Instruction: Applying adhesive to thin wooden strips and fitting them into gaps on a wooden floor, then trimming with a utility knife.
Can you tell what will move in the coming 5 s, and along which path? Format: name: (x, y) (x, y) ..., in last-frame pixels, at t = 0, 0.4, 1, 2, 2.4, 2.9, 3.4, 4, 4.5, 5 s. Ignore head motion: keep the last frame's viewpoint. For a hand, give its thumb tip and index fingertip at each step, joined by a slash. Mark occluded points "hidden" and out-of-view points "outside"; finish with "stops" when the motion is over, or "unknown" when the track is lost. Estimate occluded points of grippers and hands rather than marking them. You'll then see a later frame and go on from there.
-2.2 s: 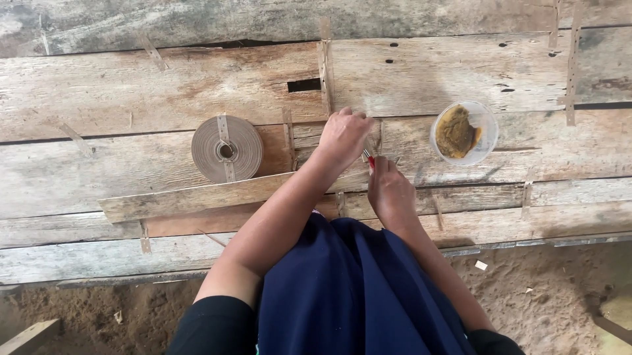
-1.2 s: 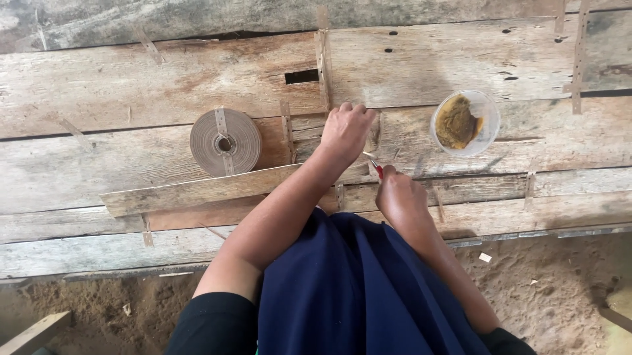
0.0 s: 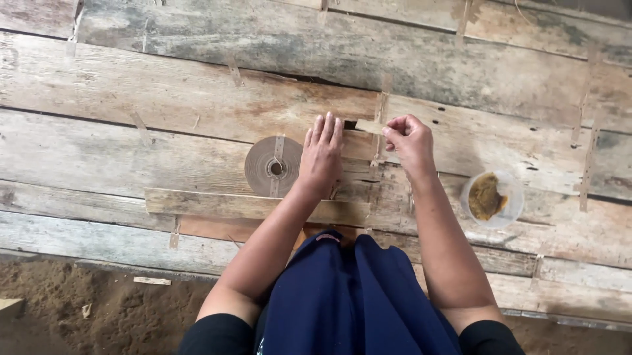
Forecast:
small rectangular wood patch: (368, 126) (361, 124) (357, 118) (361, 120) (362, 120) (362, 119) (360, 120) stops
left hand: (339, 147)/(339, 120) (343, 137)/(345, 118) (353, 122)/(352, 120) (352, 120)/(355, 122) (354, 121)/(356, 121) (357, 121)/(358, 121) (357, 119)/(356, 113) (356, 147)/(341, 110) (356, 146)/(351, 124) (356, 145)/(352, 123)
right hand: (386, 131)/(390, 126) (379, 128)/(378, 124) (389, 113)/(391, 106) (390, 125)/(387, 122) (385, 130)/(384, 124) (379, 135)/(379, 125) (357, 134)/(365, 124) (364, 134)/(365, 126) (370, 126)/(367, 121) (379, 133)/(379, 126)

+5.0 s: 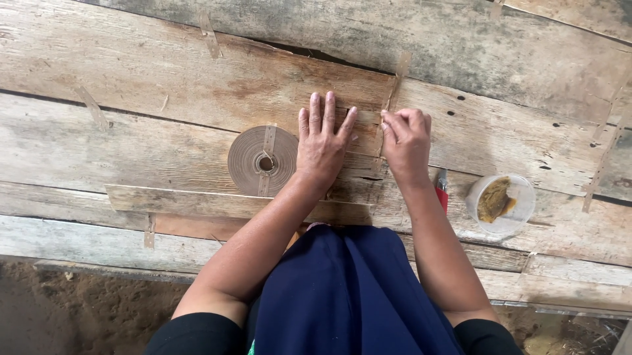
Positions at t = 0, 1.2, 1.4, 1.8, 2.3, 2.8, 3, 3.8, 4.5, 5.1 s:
left hand: (356, 137)/(354, 110) (353, 141)/(350, 111) (350, 142)/(349, 111) (354, 133)/(354, 105) (361, 200)/(367, 186) (325, 234)/(337, 212) (317, 244)/(328, 227) (357, 271)/(362, 269) (361, 265)/(367, 260) (297, 222)/(310, 191)
right hand: (383, 123)/(385, 115) (379, 55)/(392, 32) (372, 57)/(383, 35) (432, 151)/(433, 144) (419, 189)/(424, 184) (408, 204)/(421, 193) (409, 204)/(419, 198) (401, 203)/(402, 200) (396, 208)/(395, 208) (381, 269)/(377, 268)

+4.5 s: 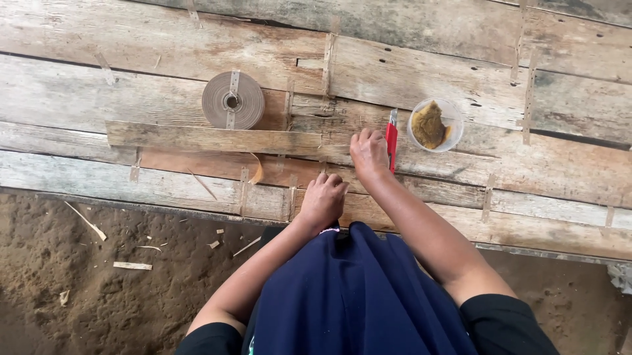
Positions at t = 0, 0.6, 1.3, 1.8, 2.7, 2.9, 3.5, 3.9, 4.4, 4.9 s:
red utility knife: (391, 142) (391, 142) (391, 142) (372, 137) outside outside outside outside outside hidden
long thin wooden strip: (219, 139) (219, 139) (250, 116) (278, 115) outside outside outside outside outside hidden
roll of brown paper tape: (233, 101) (233, 101) (233, 101) (233, 101) (233, 101) (233, 101) (233, 101) (233, 101) (233, 101) (233, 79)
left hand: (341, 194)/(346, 188) (279, 158)/(286, 124) (307, 170)/(333, 147) (325, 174)/(346, 152) (304, 14)/outside outside outside outside (284, 46)/(291, 24) (227, 88)/(200, 63)
right hand: (366, 142)/(364, 142) (356, 183)/(353, 185) (399, 176)/(401, 173) (369, 154)/(369, 139) (331, 36)/outside outside outside outside (306, 51)/(304, 38) (276, 111)/(273, 96)

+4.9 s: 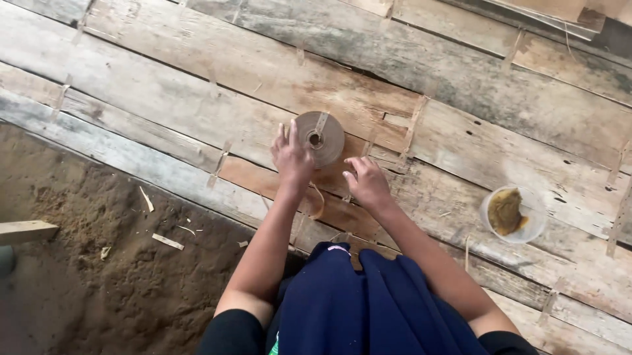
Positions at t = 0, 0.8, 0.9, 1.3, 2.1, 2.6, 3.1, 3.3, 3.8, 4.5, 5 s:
roll of brown paper tape: (316, 139) (331, 114) (334, 114) (327, 112) (301, 135) (294, 144) (278, 146) stops
clear plastic tub with yellow sponge: (513, 214) (513, 214) (513, 214) (513, 214) (513, 214) (513, 214) (513, 214) (513, 214) (493, 227) (443, 214) (447, 211)
short piece of brown perforated tape: hidden hidden hidden hidden hidden (359, 213) (482, 219) (499, 226) (515, 242) (481, 215) (494, 198)
left hand: (308, 146)/(293, 121) (321, 104)/(312, 101) (324, 101)/(319, 100) (312, 97)/(307, 98) (281, 123)/(274, 124) (274, 137)/(265, 143) (266, 136)/(245, 138) (292, 135)/(280, 120) (444, 141)/(452, 115) (451, 139)/(463, 117) (477, 202)/(474, 201)
right hand: (345, 177)/(346, 163) (326, 160)/(329, 154) (328, 160)/(324, 162) (358, 176)/(351, 179) (361, 198)/(355, 206) (360, 209)/(352, 215) (471, 214)/(476, 217) (493, 226)/(498, 226) (506, 240)/(515, 241) (478, 213)/(484, 211) (521, 182)/(506, 170)

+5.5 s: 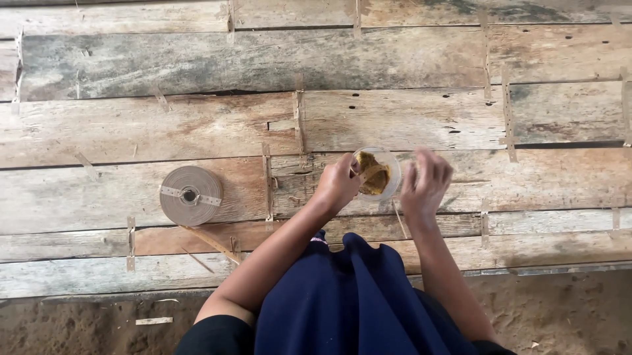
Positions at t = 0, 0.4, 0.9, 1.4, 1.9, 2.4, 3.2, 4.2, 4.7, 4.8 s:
clear plastic tub with yellow sponge: (375, 174) (375, 174) (375, 174) (375, 174) (375, 174) (369, 177) (380, 158) stops
short piece of brown perforated tape: (367, 175) (369, 165) (359, 172) (372, 183) (369, 169) (393, 160) (280, 168) (282, 134) stops
left hand: (359, 177)/(358, 172) (362, 172)/(359, 165) (345, 175)/(348, 166) (343, 174)/(352, 162) (375, 201)/(371, 168) (381, 214)/(370, 176) (279, 171)/(278, 170) (260, 152)/(277, 119) stops
right hand: (412, 161)/(415, 150) (356, 200)/(367, 169) (348, 196)/(367, 167) (375, 186)/(377, 191) (379, 177)/(379, 189) (407, 171)/(405, 181) (284, 178)/(287, 177) (282, 136)/(282, 139) stops

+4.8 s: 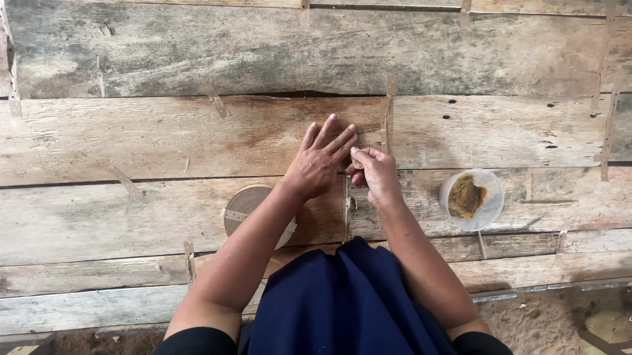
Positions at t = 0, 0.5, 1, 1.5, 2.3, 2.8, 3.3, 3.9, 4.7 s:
short piece of brown perforated tape: (355, 158) (353, 159) (353, 154) (355, 150) (395, 118) (388, 116) (378, 124) (374, 131) (381, 135)
left hand: (329, 165)/(356, 135) (344, 160)/(357, 136) (357, 148)/(359, 133) (358, 147)/(359, 133) (355, 158)/(349, 114) (358, 160)/(348, 115) (356, 159)/(348, 115) (353, 155)/(348, 117) (357, 159)/(349, 118)
right hand: (356, 151)/(355, 158) (355, 154)/(354, 163) (353, 156)/(355, 166) (355, 157)/(357, 159) (349, 129)/(392, 116) (349, 132)/(387, 116) (359, 139)/(378, 126) (360, 148)/(371, 134) (365, 140)/(377, 136)

